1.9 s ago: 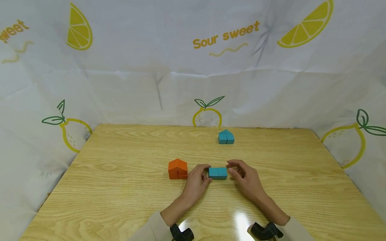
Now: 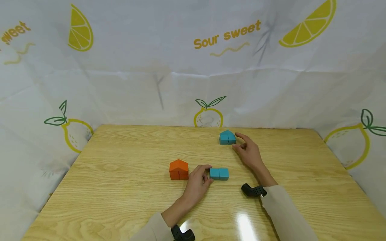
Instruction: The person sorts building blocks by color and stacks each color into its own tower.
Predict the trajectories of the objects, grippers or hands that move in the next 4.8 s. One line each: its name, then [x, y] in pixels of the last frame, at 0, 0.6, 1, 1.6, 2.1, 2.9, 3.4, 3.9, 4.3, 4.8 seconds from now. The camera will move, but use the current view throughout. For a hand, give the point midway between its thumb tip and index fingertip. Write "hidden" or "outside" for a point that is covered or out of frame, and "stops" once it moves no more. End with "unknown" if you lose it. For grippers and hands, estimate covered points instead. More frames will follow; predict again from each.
blue cube block: [232, 141] [232, 140] [232, 140] [235, 141] [235, 144] [227, 157] [220, 165] [217, 169] stops
right hand: [239, 139] [237, 139] [238, 140] [241, 140] [242, 145] [235, 158] [229, 166] [225, 170] stops

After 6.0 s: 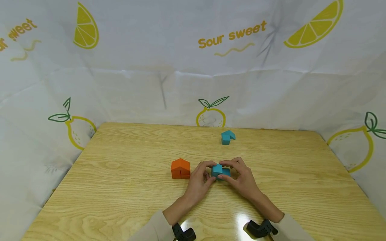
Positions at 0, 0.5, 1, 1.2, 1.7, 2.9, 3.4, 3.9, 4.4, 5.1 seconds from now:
blue cube block: [226, 140] [226, 140] [226, 140] [226, 140] [226, 140] [224, 141] [225, 143] [226, 143] [230, 141] [233, 147]
right hand: [225, 171] [226, 169] [237, 154] [239, 149] [234, 143] [229, 141] [231, 142] [231, 143] [236, 141] [240, 147]

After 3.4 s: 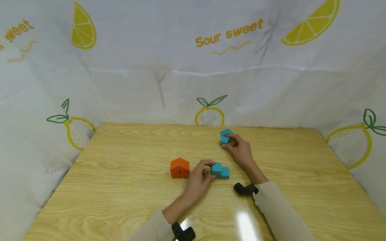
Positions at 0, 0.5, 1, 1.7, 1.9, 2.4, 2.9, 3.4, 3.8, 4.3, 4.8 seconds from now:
blue cube block: [224, 141] [225, 142] [229, 140] [232, 145] [233, 150] [234, 157] [232, 163] [228, 167] stops
right hand: [230, 141] [231, 142] [235, 140] [239, 146] [239, 151] [241, 158] [239, 164] [235, 169] stops

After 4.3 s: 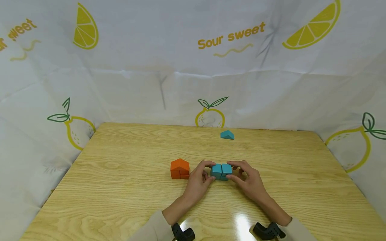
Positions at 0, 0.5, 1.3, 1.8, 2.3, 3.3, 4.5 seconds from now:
right hand: [234, 171] [234, 171] [236, 168] [241, 160] [241, 151] [237, 140] [234, 134]

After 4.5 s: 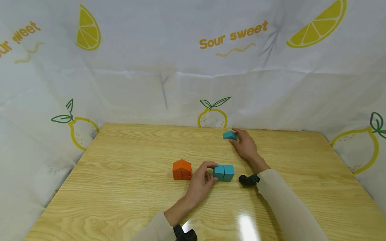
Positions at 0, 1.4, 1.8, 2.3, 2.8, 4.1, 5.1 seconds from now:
blue triangular block: [230, 135] [234, 137] [235, 140] [236, 145] [236, 151] [226, 166] [224, 168]
right hand: [237, 134] [241, 138] [244, 142] [245, 147] [245, 153] [235, 167] [232, 169]

